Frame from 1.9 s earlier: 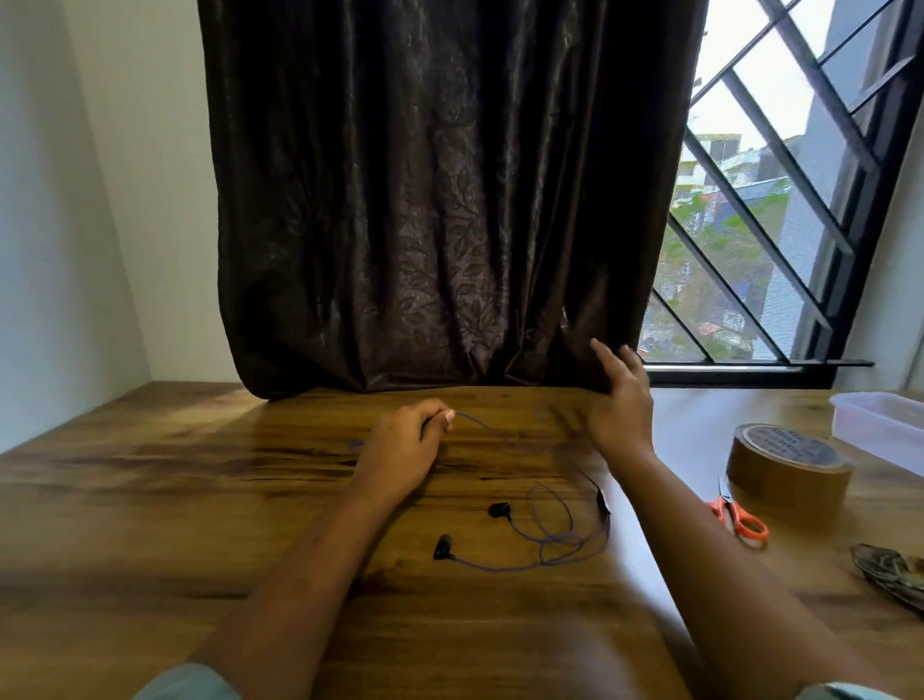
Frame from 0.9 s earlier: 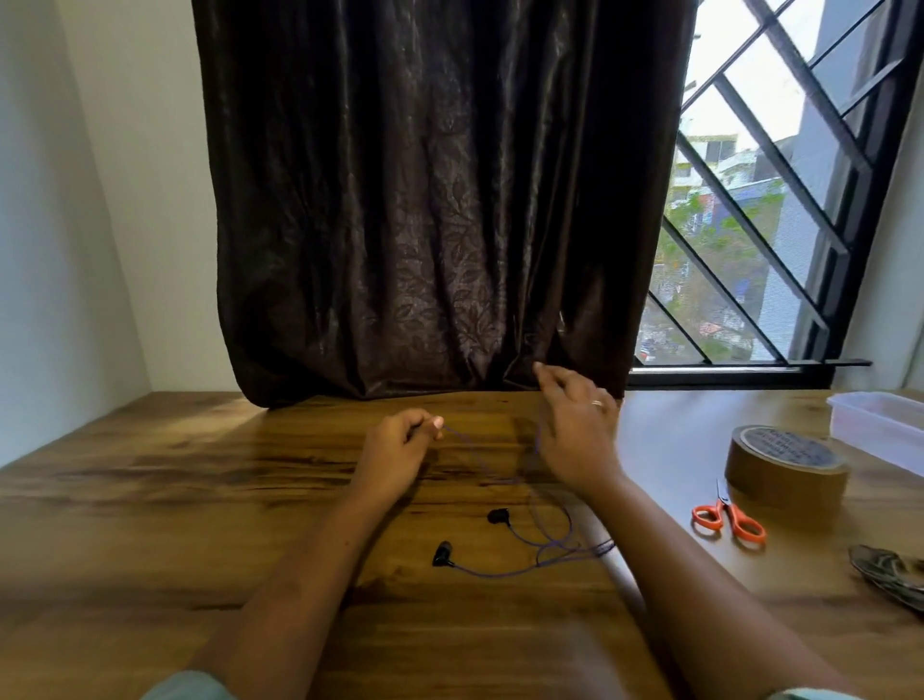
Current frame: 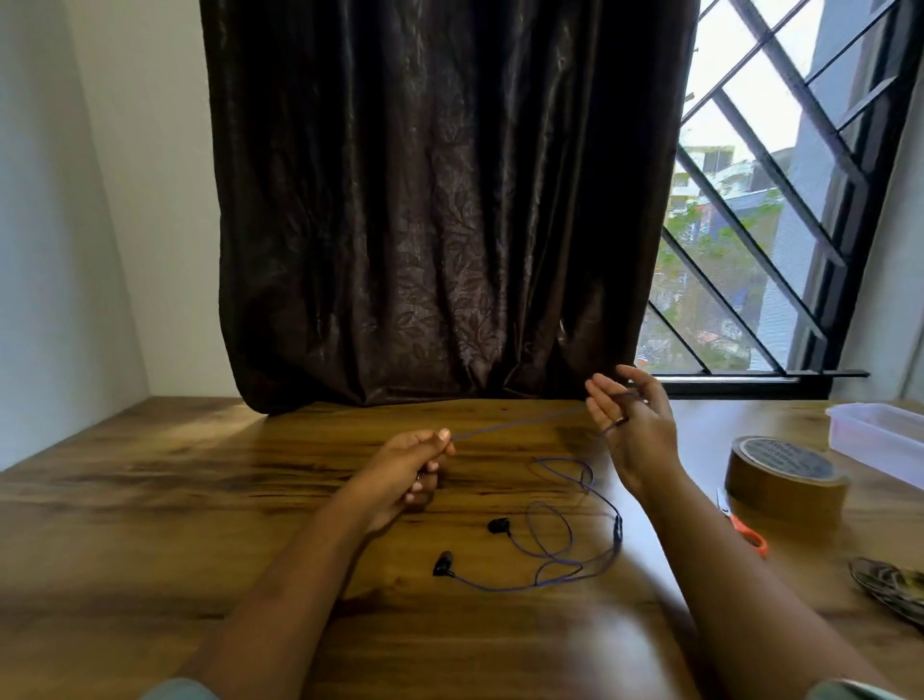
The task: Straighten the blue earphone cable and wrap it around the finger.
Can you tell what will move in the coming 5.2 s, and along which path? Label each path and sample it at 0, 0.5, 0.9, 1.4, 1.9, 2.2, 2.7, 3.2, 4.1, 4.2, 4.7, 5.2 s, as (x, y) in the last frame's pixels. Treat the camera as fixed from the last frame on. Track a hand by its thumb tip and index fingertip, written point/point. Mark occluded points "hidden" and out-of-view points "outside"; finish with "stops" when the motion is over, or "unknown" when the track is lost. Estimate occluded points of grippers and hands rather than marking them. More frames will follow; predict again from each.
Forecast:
blue wired earphones: (560, 531) (521, 571) (542, 546) (517, 524) (524, 551) (515, 508) (455, 465) (502, 478) (472, 442) (476, 435) (408, 409) (479, 436)
left hand: (447, 429)/(454, 450) (424, 389)/(443, 377) (463, 448)/(480, 435) (478, 427)/(510, 410) (442, 413)/(433, 367) (487, 424)/(523, 419) (424, 383)/(419, 347) (491, 440)/(527, 452) (472, 430)/(495, 444) (474, 422)/(500, 437) (409, 386)/(401, 361) (472, 425)/(501, 438)
right hand: (614, 400)/(615, 371) (436, 481)/(439, 489) (494, 449)/(480, 446) (498, 427)/(491, 423) (449, 453)/(448, 462) (510, 401)/(513, 405) (440, 466)/(450, 496) (525, 380)/(514, 395) (490, 409)/(499, 411) (499, 400)/(500, 405) (432, 465)/(437, 484) (491, 404)/(485, 401)

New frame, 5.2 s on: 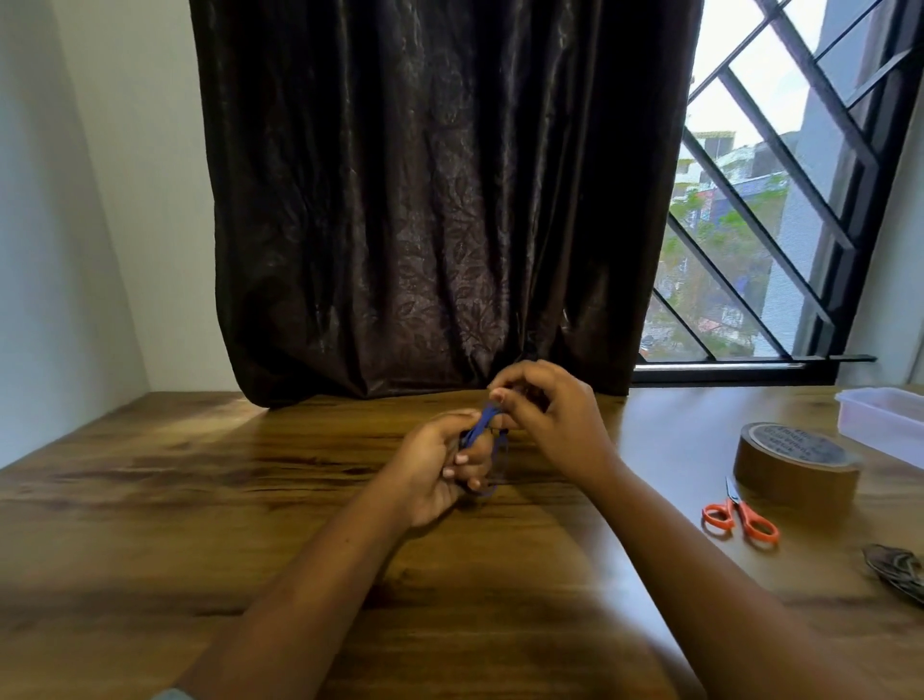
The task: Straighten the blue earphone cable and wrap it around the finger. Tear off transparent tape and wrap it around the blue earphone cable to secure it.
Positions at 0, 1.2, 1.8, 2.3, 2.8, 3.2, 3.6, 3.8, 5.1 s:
blue wired earphones: (484, 426) (484, 445) (477, 444) (473, 446) (475, 435) (492, 458) (505, 488) (509, 497) (515, 498)
roll of brown tape: (797, 466) (797, 466) (797, 466) (797, 466) (797, 466) (797, 466) (797, 466) (797, 466) (630, 433)
left hand: (477, 415)/(507, 427) (462, 412)/(478, 425) (453, 404)/(474, 420) (448, 406)/(461, 427) (444, 399)/(464, 415) (467, 435)/(476, 452) (485, 468)/(476, 482) (489, 470)/(476, 482) (621, 424)/(607, 397)
right hand: (495, 394)/(489, 390) (492, 415)/(470, 425) (490, 415)/(485, 403) (499, 442)/(489, 445) (499, 397)/(484, 393) (494, 454)/(509, 441) (510, 466)/(522, 462) (517, 468)/(522, 477) (646, 436)/(644, 434)

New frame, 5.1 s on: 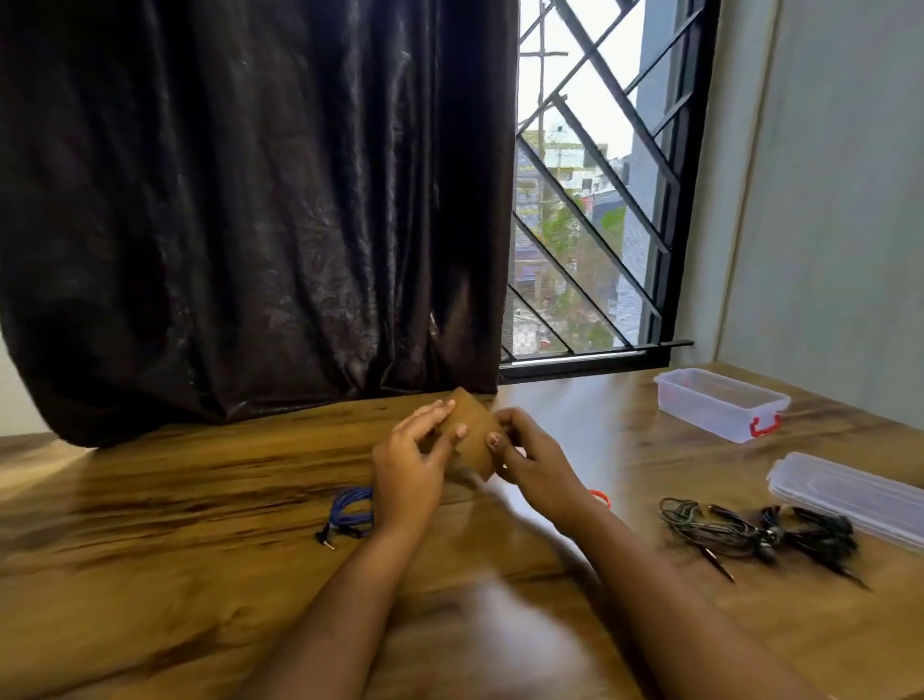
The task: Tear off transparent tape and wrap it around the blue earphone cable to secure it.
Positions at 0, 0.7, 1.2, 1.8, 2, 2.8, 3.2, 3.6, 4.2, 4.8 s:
roll of brown tape: (471, 433) (481, 443) (484, 447) (487, 444) (485, 446) (485, 446) (489, 447) (490, 448) (493, 445) (488, 452)
left hand: (462, 426)/(451, 401) (463, 434)/(466, 424) (460, 444)/(466, 436) (457, 439)/(462, 430) (462, 435)/(460, 430) (469, 437)/(470, 426) (476, 434)/(473, 436) (466, 426)/(467, 437) (476, 438)/(477, 419) (462, 426)/(466, 425)
right hand: (488, 434)/(483, 432) (495, 432)/(488, 436) (499, 432)/(490, 437) (500, 427)/(491, 436) (496, 428)/(490, 437) (495, 427)/(486, 436) (499, 429)/(487, 433) (498, 426)/(484, 430) (506, 423)/(492, 429) (498, 427)/(483, 434)

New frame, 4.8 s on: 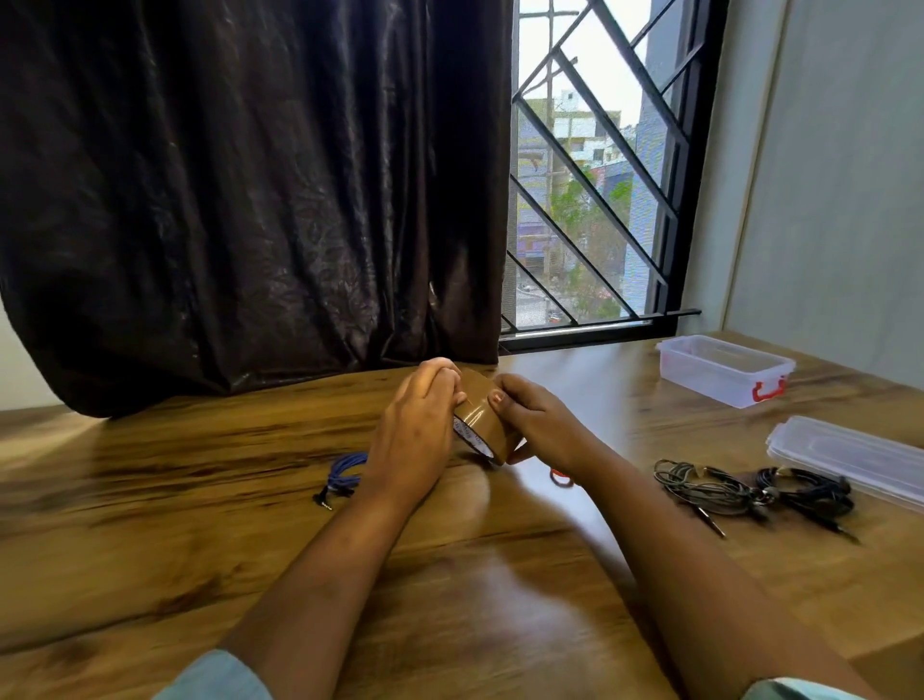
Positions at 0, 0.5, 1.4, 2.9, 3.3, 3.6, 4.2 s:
roll of brown tape: (482, 416) (479, 418) (482, 427) (492, 431) (493, 430) (488, 434) (483, 444)
orange-handled scissors: (560, 476) (560, 476) (560, 476) hidden (561, 433) (513, 407) (484, 397)
right hand: (492, 391)/(478, 399) (493, 390)/(480, 400) (503, 386)/(484, 392) (564, 452)/(558, 439) (562, 437)/(567, 459) (490, 400)/(508, 427) (473, 376)/(496, 422)

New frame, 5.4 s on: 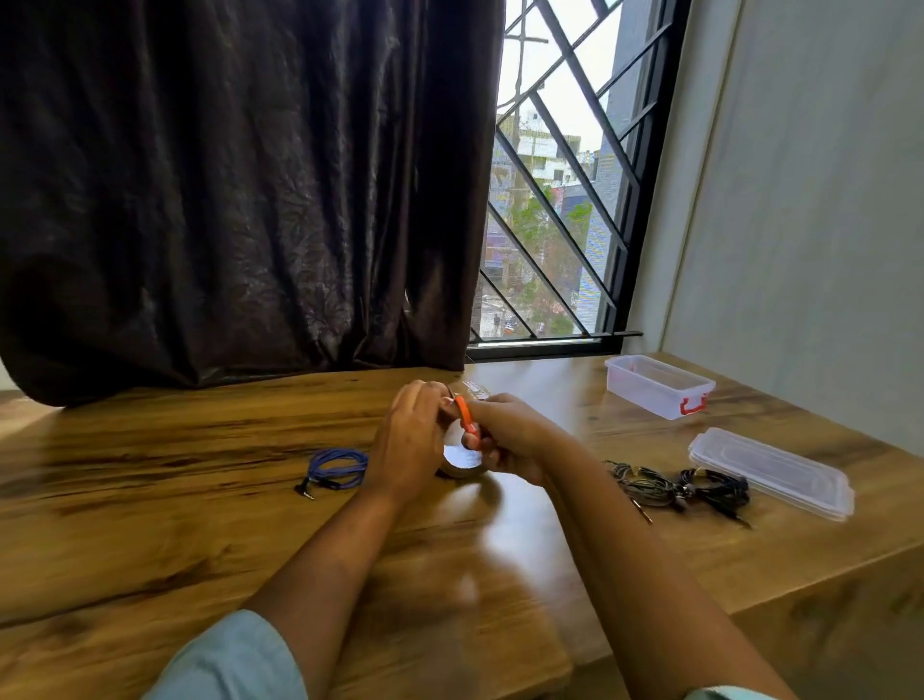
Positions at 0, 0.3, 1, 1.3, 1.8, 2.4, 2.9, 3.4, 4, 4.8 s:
roll of brown tape: (462, 447) (458, 440) (482, 443) (488, 447) (481, 435) (469, 420) (512, 442) (507, 449) (495, 444) (503, 438)
orange-handled scissors: (463, 413) (475, 413) (497, 372) (511, 374) (506, 380) (493, 411) (516, 414) (501, 419) (497, 420) (474, 414)
left hand: (444, 408)/(446, 404) (429, 403)/(436, 404) (438, 396)/(456, 402) (467, 400)/(468, 400) (456, 392)/(458, 400) (412, 385)/(422, 391) (430, 425)/(440, 428) (477, 439)/(465, 406) (471, 445)/(465, 443) (455, 446)/(459, 447)
right hand: (447, 404)/(455, 423) (459, 403)/(462, 423) (488, 380)/(496, 376) (502, 389)/(503, 380) (500, 392)/(504, 385) (497, 428)/(495, 415) (524, 431)/(535, 406) (506, 434)/(509, 406) (500, 443)/(502, 412) (499, 390)/(487, 381)

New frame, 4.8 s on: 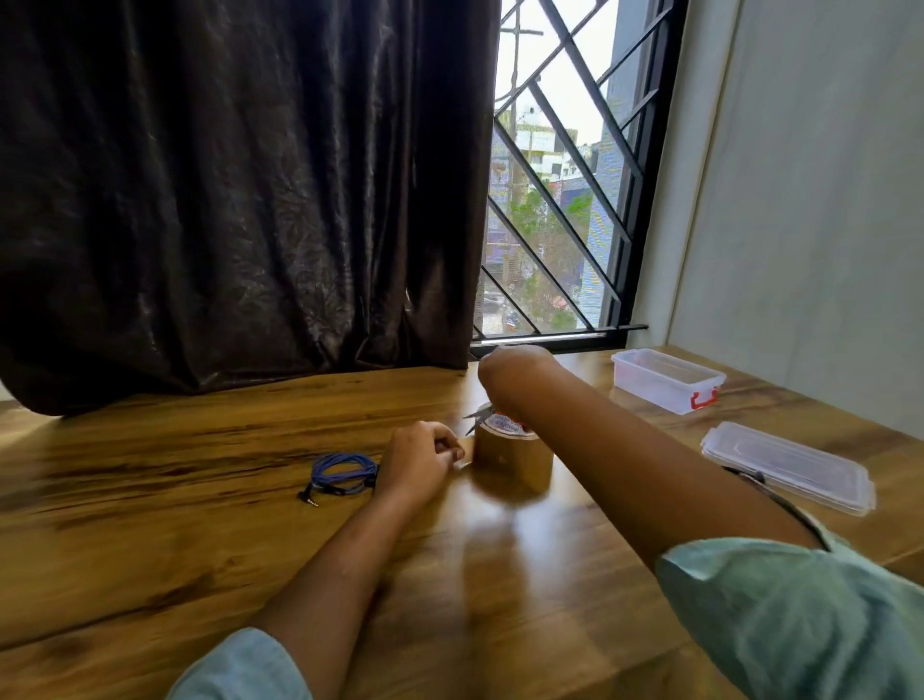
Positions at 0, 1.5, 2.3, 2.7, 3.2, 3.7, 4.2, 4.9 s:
orange-handled scissors: (481, 414) (587, 412) (546, 409) (553, 421) (564, 437) stops
small piece of brown tape: hidden (454, 445) (455, 422) (458, 411) (357, 420) (360, 435) (369, 419) (341, 435)
left hand: (461, 448)/(466, 449) (453, 443)/(468, 439) (456, 414)/(464, 422) (460, 407)/(449, 424) (346, 417)/(318, 424) (361, 429)/(324, 426) (347, 437)/(332, 431) (335, 437)/(345, 443)
right hand: (506, 389)/(493, 380) (582, 436)/(600, 433) (573, 429)/(568, 422) (519, 373)/(512, 374) (360, 395)/(358, 416) (369, 429)/(356, 426) (375, 423)/(367, 403) (349, 439)/(332, 406)

